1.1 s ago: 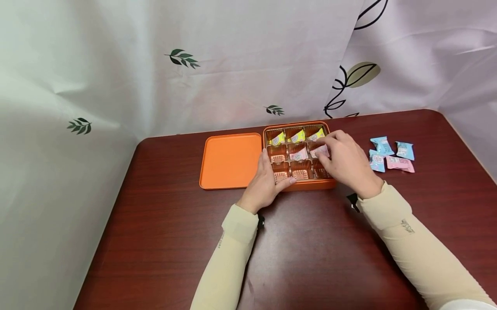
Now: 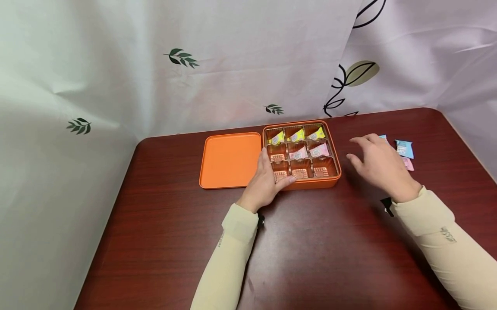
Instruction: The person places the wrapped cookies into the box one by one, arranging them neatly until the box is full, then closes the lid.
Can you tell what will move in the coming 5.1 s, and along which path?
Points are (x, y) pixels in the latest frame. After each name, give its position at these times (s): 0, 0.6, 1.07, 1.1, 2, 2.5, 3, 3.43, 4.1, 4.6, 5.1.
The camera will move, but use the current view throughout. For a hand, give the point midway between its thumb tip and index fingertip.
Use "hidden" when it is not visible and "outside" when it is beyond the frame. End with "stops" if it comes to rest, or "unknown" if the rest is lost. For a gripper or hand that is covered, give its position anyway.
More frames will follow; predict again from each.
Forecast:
pink wrapped cookie: (406, 164) hidden hidden hidden (393, 161) (393, 162) (392, 159) (393, 158) (386, 150) (374, 151) (367, 147)
right hand: (351, 148) (367, 155) (382, 158) (383, 158) (392, 162) (392, 160) (393, 155) (391, 154) (383, 149) (373, 145) (369, 144)

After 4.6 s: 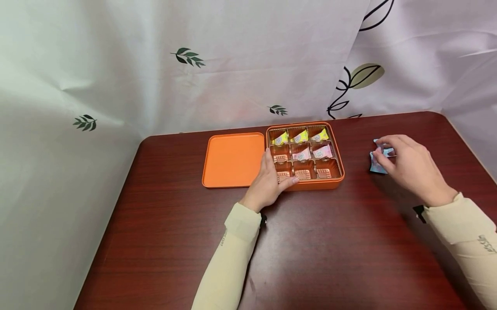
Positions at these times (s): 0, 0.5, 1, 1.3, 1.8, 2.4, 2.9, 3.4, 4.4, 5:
pink wrapped cookie: (378, 153) (372, 149) (363, 145) (357, 144) (348, 143) (334, 142) (321, 143) (302, 145) (287, 151) (281, 154)
right hand: (377, 147) (373, 147) (365, 145) (361, 143) (352, 143) (339, 143) (327, 143) (306, 146) (289, 149) (281, 152)

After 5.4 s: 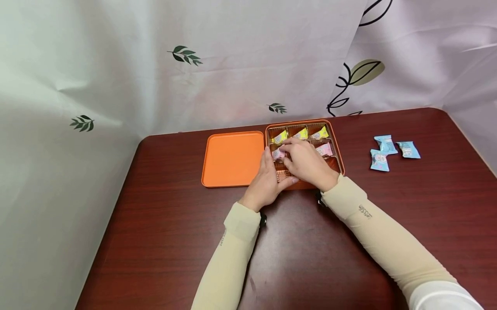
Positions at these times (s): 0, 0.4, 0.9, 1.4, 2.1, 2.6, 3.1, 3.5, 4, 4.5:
right hand: (279, 152) (278, 154) (279, 156) (282, 153) (298, 148) (312, 145) (330, 146) (346, 148) (367, 148) (377, 154)

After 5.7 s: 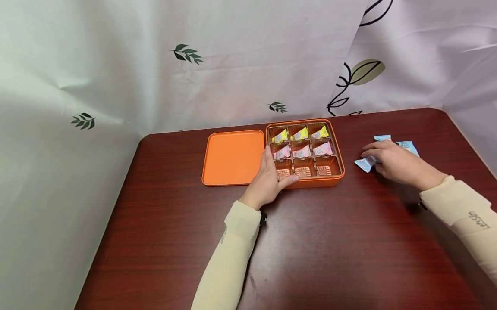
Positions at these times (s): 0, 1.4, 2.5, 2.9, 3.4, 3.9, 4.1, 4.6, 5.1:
blue wrapped cookie: (367, 163) (361, 161) (353, 153) (346, 154) (339, 157) (333, 161) (331, 165) (327, 168) (326, 169)
right hand: (371, 160) (362, 161) (355, 154) (348, 155) (340, 157) (334, 163) (333, 164) (328, 167) (325, 169)

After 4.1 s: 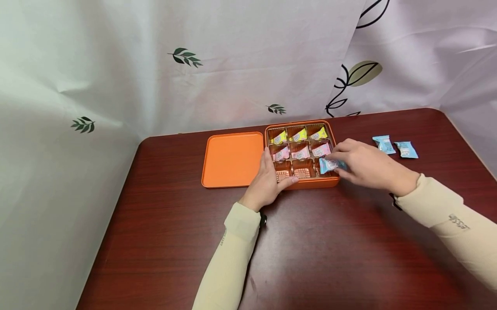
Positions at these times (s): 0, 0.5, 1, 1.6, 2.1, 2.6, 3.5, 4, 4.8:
right hand: (332, 165) (327, 168) (324, 169) (324, 170) (326, 169) (333, 162) (359, 146) (371, 145) (383, 143)

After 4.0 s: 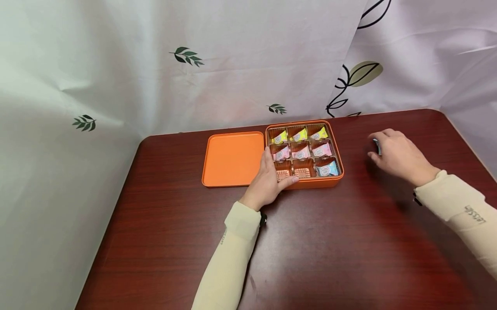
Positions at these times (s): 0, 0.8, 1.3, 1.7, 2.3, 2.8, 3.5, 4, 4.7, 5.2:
blue wrapped cookie: (378, 146) (382, 145) (381, 145) (379, 145) (377, 144) (377, 143) (377, 144) (378, 143) (377, 137) (370, 137)
right hand: (371, 145) (383, 144) (383, 145) (380, 145) (380, 144) (382, 141) (383, 136) (384, 140) (384, 137) (376, 137)

